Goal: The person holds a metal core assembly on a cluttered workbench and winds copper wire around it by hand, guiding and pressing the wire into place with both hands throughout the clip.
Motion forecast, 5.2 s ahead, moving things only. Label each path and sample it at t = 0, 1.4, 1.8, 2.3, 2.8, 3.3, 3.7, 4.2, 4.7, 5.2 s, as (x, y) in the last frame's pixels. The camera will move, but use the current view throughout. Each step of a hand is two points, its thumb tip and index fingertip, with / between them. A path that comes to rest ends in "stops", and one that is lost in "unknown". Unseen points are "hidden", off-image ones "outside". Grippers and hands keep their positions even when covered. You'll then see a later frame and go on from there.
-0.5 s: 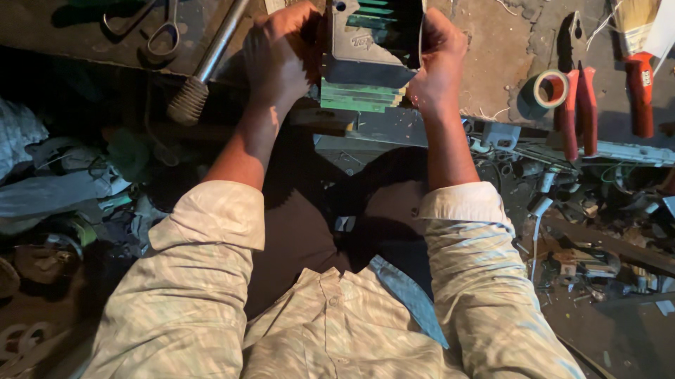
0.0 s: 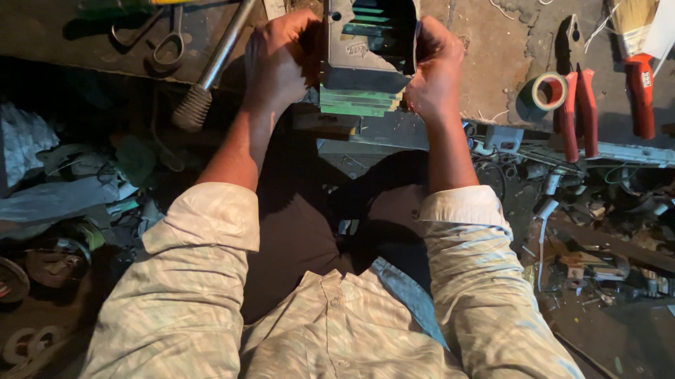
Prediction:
metal stator core with green insulation strips: (367, 58) (341, 65) (354, 62) (368, 62) (369, 59) (372, 60) (375, 62) (376, 53) (373, 45) (375, 46)
copper wire coil: hidden (394, 73) (403, 63) (409, 96) (408, 99) (409, 101) (412, 104) (412, 103) hidden hidden
left hand: (321, 43)/(320, 41) (320, 40)/(315, 43) (321, 34)/(316, 40) (326, 36)/(317, 44) (330, 32)/(319, 49) (333, 36)/(320, 35) (336, 36)/(318, 42) (336, 30)/(314, 31) stops
right hand: (383, 47)/(400, 45) (386, 50)/(398, 52) (393, 50)/(407, 55) (388, 55)/(399, 52) (387, 56)/(402, 54) (391, 57)/(399, 43) (391, 56)/(398, 34) (388, 58)/(398, 40) (383, 58)/(391, 34) (388, 58)/(390, 35)

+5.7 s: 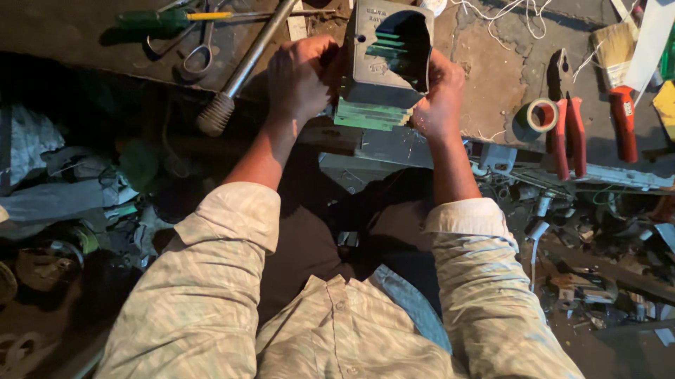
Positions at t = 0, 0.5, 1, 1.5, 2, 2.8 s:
left hand: (351, 48)/(332, 49) (351, 49)/(331, 50) (349, 50)/(330, 52) (349, 51)/(333, 57) (353, 51)/(334, 68) (356, 50)/(333, 69)
right hand: (394, 75)/(399, 57) (390, 75)/(411, 47) (400, 76)/(403, 44) stops

